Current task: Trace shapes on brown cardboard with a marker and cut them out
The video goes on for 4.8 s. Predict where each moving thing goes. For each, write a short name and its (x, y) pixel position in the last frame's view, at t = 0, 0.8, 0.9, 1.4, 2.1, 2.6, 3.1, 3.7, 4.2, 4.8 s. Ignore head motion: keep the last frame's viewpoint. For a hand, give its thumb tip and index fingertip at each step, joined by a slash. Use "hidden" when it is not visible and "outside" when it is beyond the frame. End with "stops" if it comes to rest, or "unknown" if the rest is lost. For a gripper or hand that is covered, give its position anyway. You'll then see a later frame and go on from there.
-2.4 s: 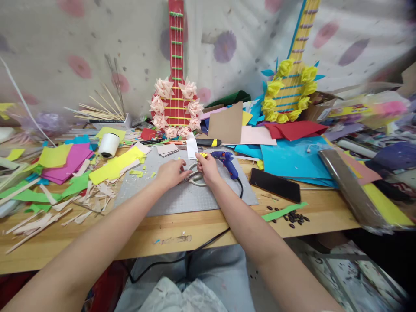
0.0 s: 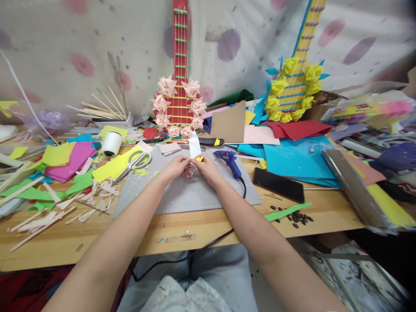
bunch of small yellow paper picks: (200, 159) (200, 161) (199, 161) (195, 166) (194, 162) (190, 159) (188, 160) (185, 162) (188, 161) (183, 165)
left hand: (191, 160)/(191, 163) (193, 162)/(193, 168) (195, 166)/(195, 173) (196, 171)/(196, 177) (198, 168)/(194, 174) (194, 163)/(192, 169) (192, 163)/(190, 169) (190, 167)/(188, 172) (189, 169)/(191, 172) (190, 170)/(188, 173)
right hand: (191, 160)/(194, 161) (193, 157)/(195, 163) (192, 158)/(195, 163) (196, 154)/(192, 161) (198, 153)/(188, 156) (198, 151)/(192, 144) (195, 154)/(186, 148) (193, 155)/(180, 153) (176, 164)/(172, 165) (176, 158)/(170, 155)

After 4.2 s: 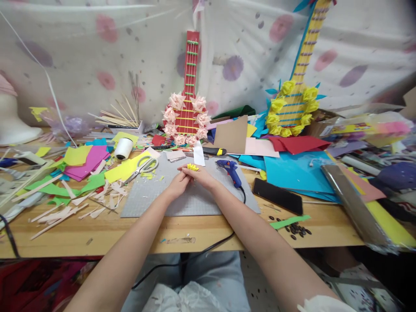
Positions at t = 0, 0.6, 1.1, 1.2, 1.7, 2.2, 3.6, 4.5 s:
bunch of small yellow paper picks: (192, 167) (187, 171) (185, 168) (185, 167) (183, 164) (187, 163) (185, 160) (185, 160)
left hand: (193, 175)/(194, 178) (194, 176)/(192, 178) (193, 178)/(190, 181) (193, 177)/(189, 181) (185, 175)/(184, 177) (185, 171)/(183, 175) (182, 164)/(178, 158) (159, 156)/(158, 158)
right hand: (182, 169)/(177, 170) (182, 164)/(176, 161) (177, 164)/(174, 172) (178, 162)/(173, 171) (180, 167)/(181, 163) (185, 164)/(185, 164) (190, 160)/(190, 161) (216, 139)/(217, 142)

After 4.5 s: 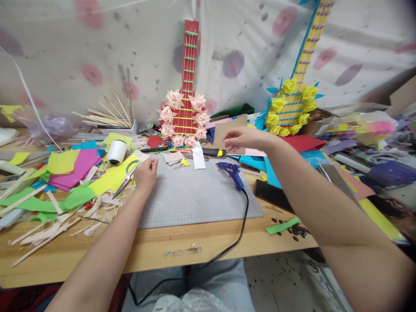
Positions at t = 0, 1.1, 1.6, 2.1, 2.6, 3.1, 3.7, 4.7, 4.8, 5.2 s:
brown cardboard sheet: (229, 133) (231, 136) (242, 109) (168, 169) (170, 196) (170, 192) (169, 194) (180, 189) (181, 190) (191, 192)
orange marker: hidden hidden hidden hidden hidden hidden hidden (207, 173) (206, 172) (190, 174)
left hand: (157, 161)/(157, 162) (152, 165)/(153, 166) (159, 164)/(160, 164) (150, 156)/(153, 155) (168, 171)/(167, 170) (163, 163)/(166, 161) (163, 173)/(166, 167) (155, 179)/(154, 170) (165, 189)/(161, 175) (171, 183)/(167, 169)
right hand: (220, 142)/(221, 145) (239, 146)/(243, 142) (255, 123)/(254, 117) (181, 189)/(181, 184) (202, 175)/(199, 173) (191, 154)/(189, 154) (184, 151)/(183, 147) (200, 167)/(196, 171) (201, 167)/(195, 172) (181, 170)/(182, 175)

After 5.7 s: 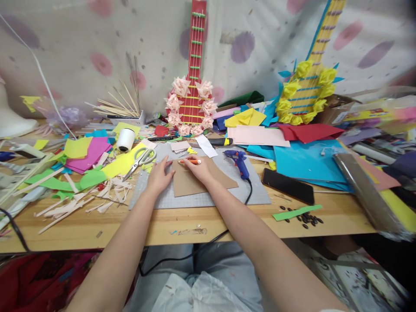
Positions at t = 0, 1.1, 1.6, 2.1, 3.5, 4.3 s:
orange marker: (192, 161) (193, 162) (194, 161) (196, 160) (187, 154) (186, 154)

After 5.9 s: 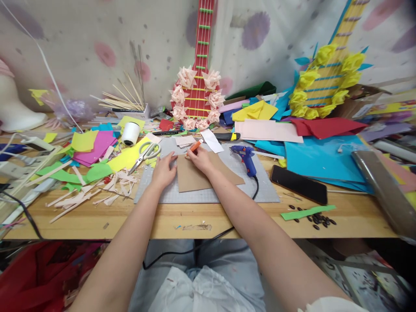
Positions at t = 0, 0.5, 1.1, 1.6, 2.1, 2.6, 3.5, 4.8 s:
orange marker: (194, 148) (194, 148) (195, 147) (197, 156) stops

